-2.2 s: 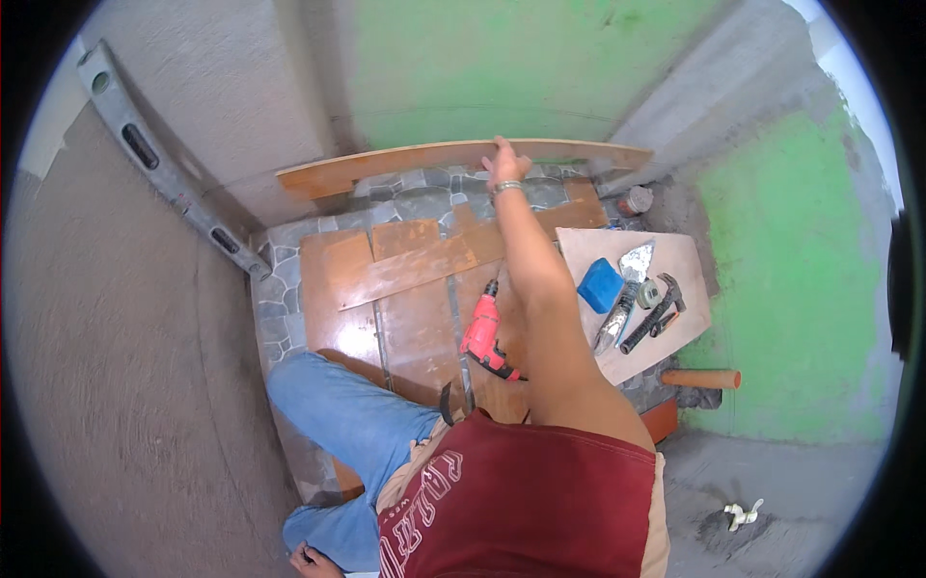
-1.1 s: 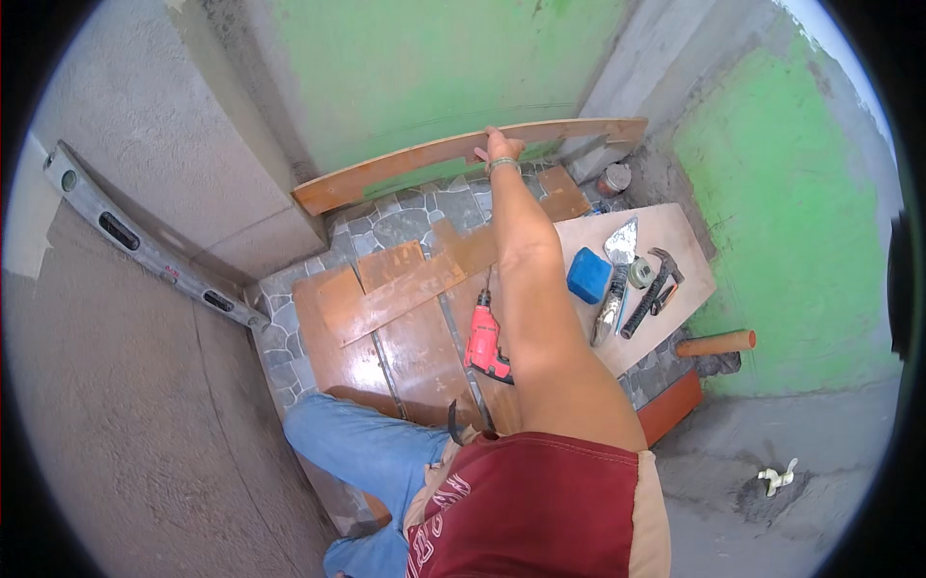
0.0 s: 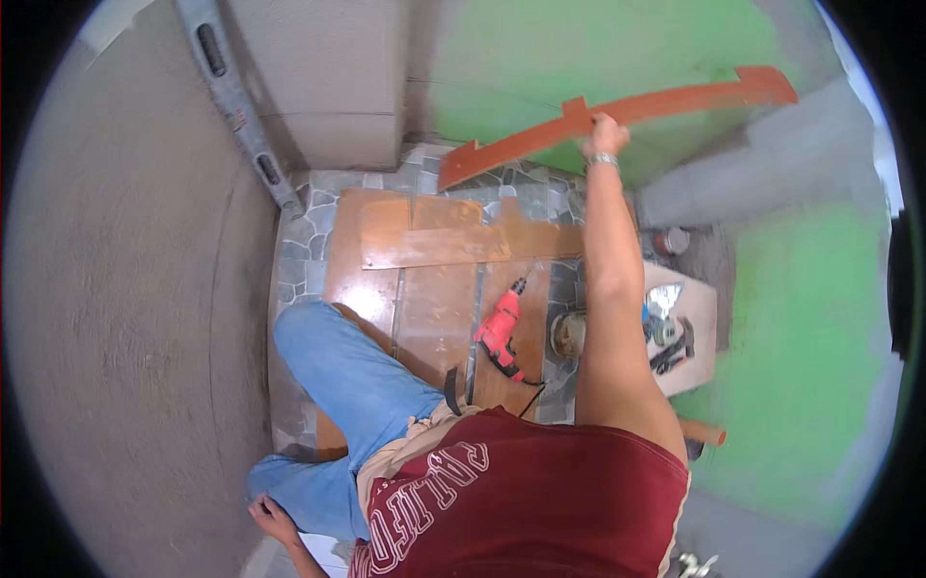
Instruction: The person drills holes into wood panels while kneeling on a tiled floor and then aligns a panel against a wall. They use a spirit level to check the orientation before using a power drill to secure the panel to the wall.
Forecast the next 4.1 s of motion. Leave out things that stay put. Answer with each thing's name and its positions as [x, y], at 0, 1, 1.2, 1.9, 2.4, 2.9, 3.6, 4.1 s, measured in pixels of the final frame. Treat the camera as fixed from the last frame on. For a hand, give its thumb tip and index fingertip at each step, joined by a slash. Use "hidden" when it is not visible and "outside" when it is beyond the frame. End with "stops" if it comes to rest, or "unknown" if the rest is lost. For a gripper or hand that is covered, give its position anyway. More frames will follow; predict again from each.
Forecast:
narrow notched red-brown wood strip: [615, 113] hidden outside outside outside stops
wide notched wood panel: [499, 240] [499, 240] [499, 240] [499, 240] [499, 240] [499, 240] [478, 232] [401, 124]
left hand: [265, 499]/[264, 496] [252, 567]/outside outside outside outside [319, 554]/[315, 548] [298, 549]/[298, 544] [256, 517]/[253, 509]

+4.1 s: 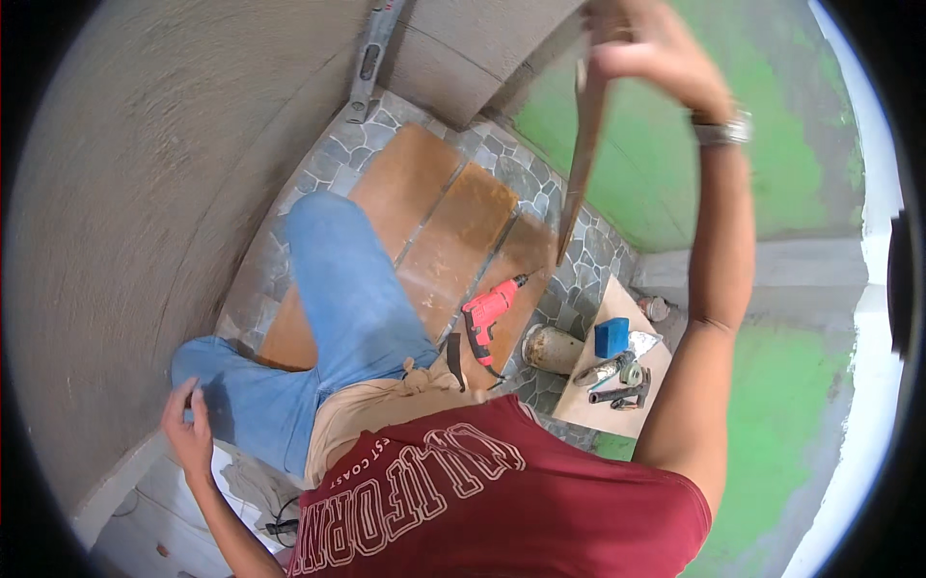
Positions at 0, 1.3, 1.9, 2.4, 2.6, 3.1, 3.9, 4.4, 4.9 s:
wide notched wood panel: [590, 94] outside [119, 260] [149, 334] [169, 336] [166, 305] [173, 323] [189, 282] [222, 232]
silver spirit level: [380, 29] [380, 29] outside outside [571, 48] [607, 84] [591, 56] [592, 74] [592, 74]
left hand: [187, 399]/[186, 389] [433, 44]/outside [162, 277]/[131, 260] [136, 381]/[131, 366] [143, 405]/[137, 383] [133, 401]/[134, 378] [139, 403]/[143, 388] [171, 320]/[167, 310] [168, 332]/[189, 311]
right hand: [585, 58]/[579, 17] outside outside outside [607, 7]/[628, 25] [611, 66]/[636, 71] [538, 57]/[551, 63] [281, 137]/[265, 163] [283, 126]/[291, 136]

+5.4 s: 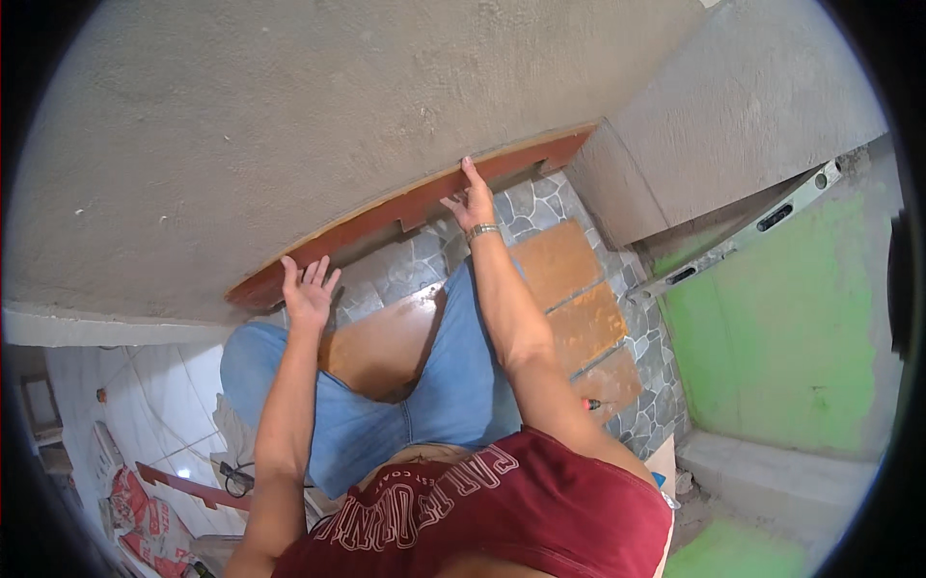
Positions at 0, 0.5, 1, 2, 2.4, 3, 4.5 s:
wide notched wood panel: [405, 210] [381, 218] [386, 218] [400, 209] [407, 206] [447, 211] [348, 270]
left hand: [285, 257]/[301, 260] [285, 254]/[298, 264] [296, 250]/[307, 254] [298, 242]/[312, 249] [295, 239]/[306, 247] [292, 293]/[308, 268] [368, 268]/[351, 259]
right hand: [468, 158]/[462, 166] [468, 159]/[463, 164] [481, 156]/[468, 171] [471, 162]/[475, 174] [463, 162]/[476, 179] [500, 178]/[507, 175] [426, 273]/[384, 261]

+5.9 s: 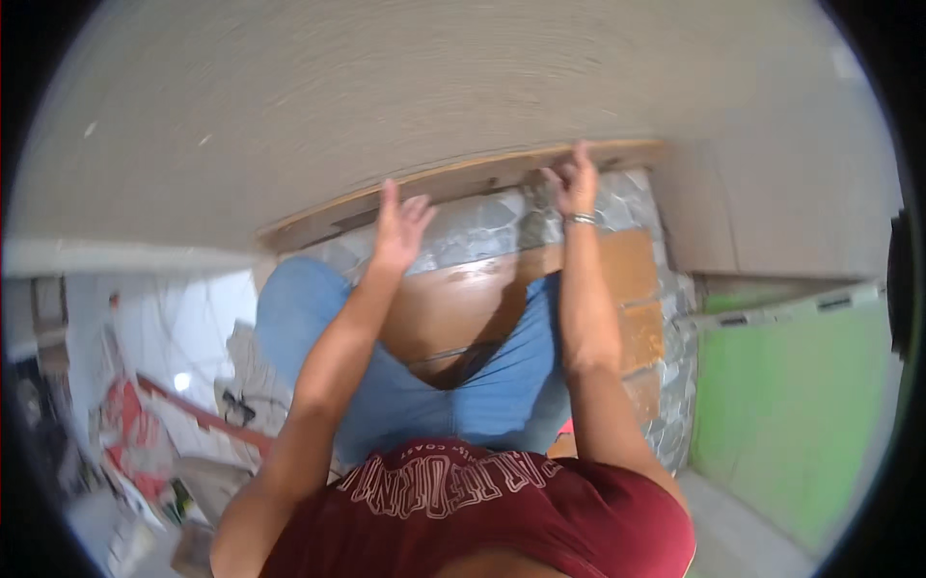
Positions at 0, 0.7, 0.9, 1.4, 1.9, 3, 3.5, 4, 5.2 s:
wide notched wood panel: [477, 173] [500, 172] [498, 200] [501, 212] [469, 179] [467, 180] [482, 185] [464, 187] [391, 197]
red corded power drill: [566, 428] [566, 428] [566, 428] [566, 428] [566, 428] [566, 428] [613, 410] [682, 288] [712, 265]
left hand: [382, 187]/[390, 191] [366, 191]/[384, 207] [371, 223]/[384, 222] [410, 247]/[419, 263] [349, 199]/[372, 213] [357, 191]/[383, 208] [370, 188]/[394, 211] [378, 188]/[393, 201] [362, 189]/[337, 208]
right hand: [581, 145]/[573, 157] [577, 154]/[564, 164] [568, 188]/[558, 186] [567, 208]/[559, 198] [538, 168]/[524, 168] [556, 416]/[570, 435] [589, 410]/[603, 417] [656, 307]/[664, 298] [678, 309]/[680, 268]

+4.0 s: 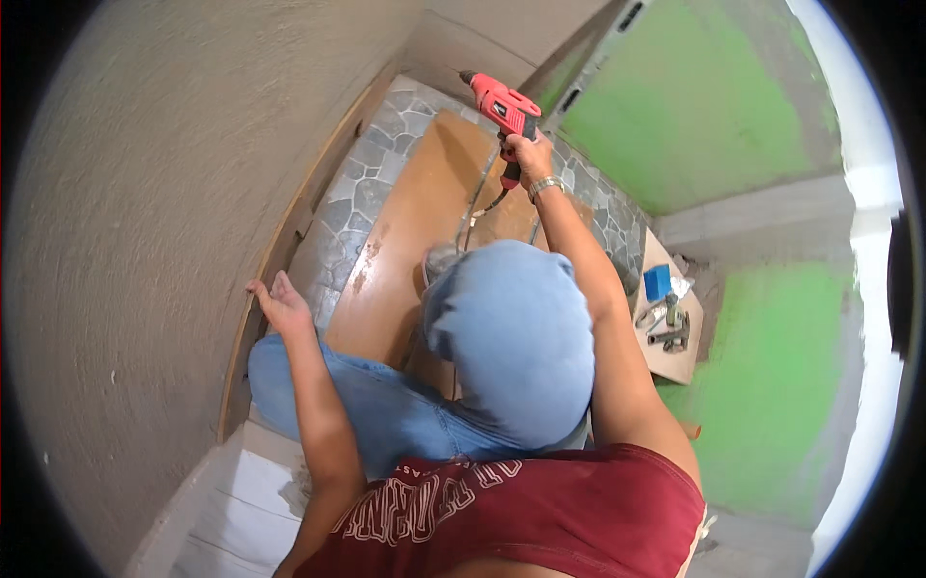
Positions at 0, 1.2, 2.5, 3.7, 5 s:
wide notched wood panel: [297, 217] [260, 281] [296, 197] stops
red corded power drill: [506, 111] [513, 60] [469, 96] [467, 112] [483, 81]
left hand: [246, 285]/[264, 283] [236, 298]/[237, 330] [258, 244]/[256, 262] [269, 240]/[263, 249] [262, 239]/[263, 252]
right hand: [505, 143]/[504, 133] [521, 129]/[494, 103] [471, 189]/[447, 176] [469, 176]/[447, 169] [478, 164]/[453, 154]

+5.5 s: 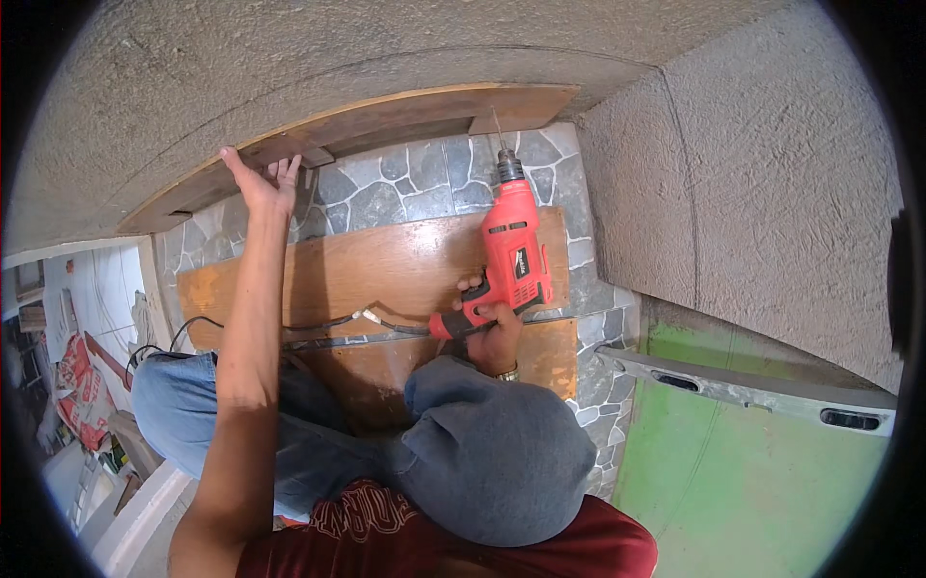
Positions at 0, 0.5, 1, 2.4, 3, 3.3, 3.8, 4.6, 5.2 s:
red corded power drill: [515, 253] [498, 251] [518, 249] [482, 254] [483, 258] [490, 250] [483, 253] [469, 258] [468, 255]
left hand: [225, 149]/[251, 152] [224, 155]/[256, 152] [235, 145]/[260, 151] [237, 147]/[259, 163] [239, 151]/[263, 157] [223, 161]/[213, 193] [198, 182]/[188, 203] [205, 166]/[188, 199] [204, 166]/[187, 197]
right hand: [485, 312]/[489, 271] [466, 308]/[470, 269] [485, 301]/[482, 266] [456, 321]/[453, 274] [443, 325]/[444, 281] [458, 312]/[455, 273] [447, 311]/[446, 271] [437, 321]/[434, 285] [437, 320]/[439, 274]

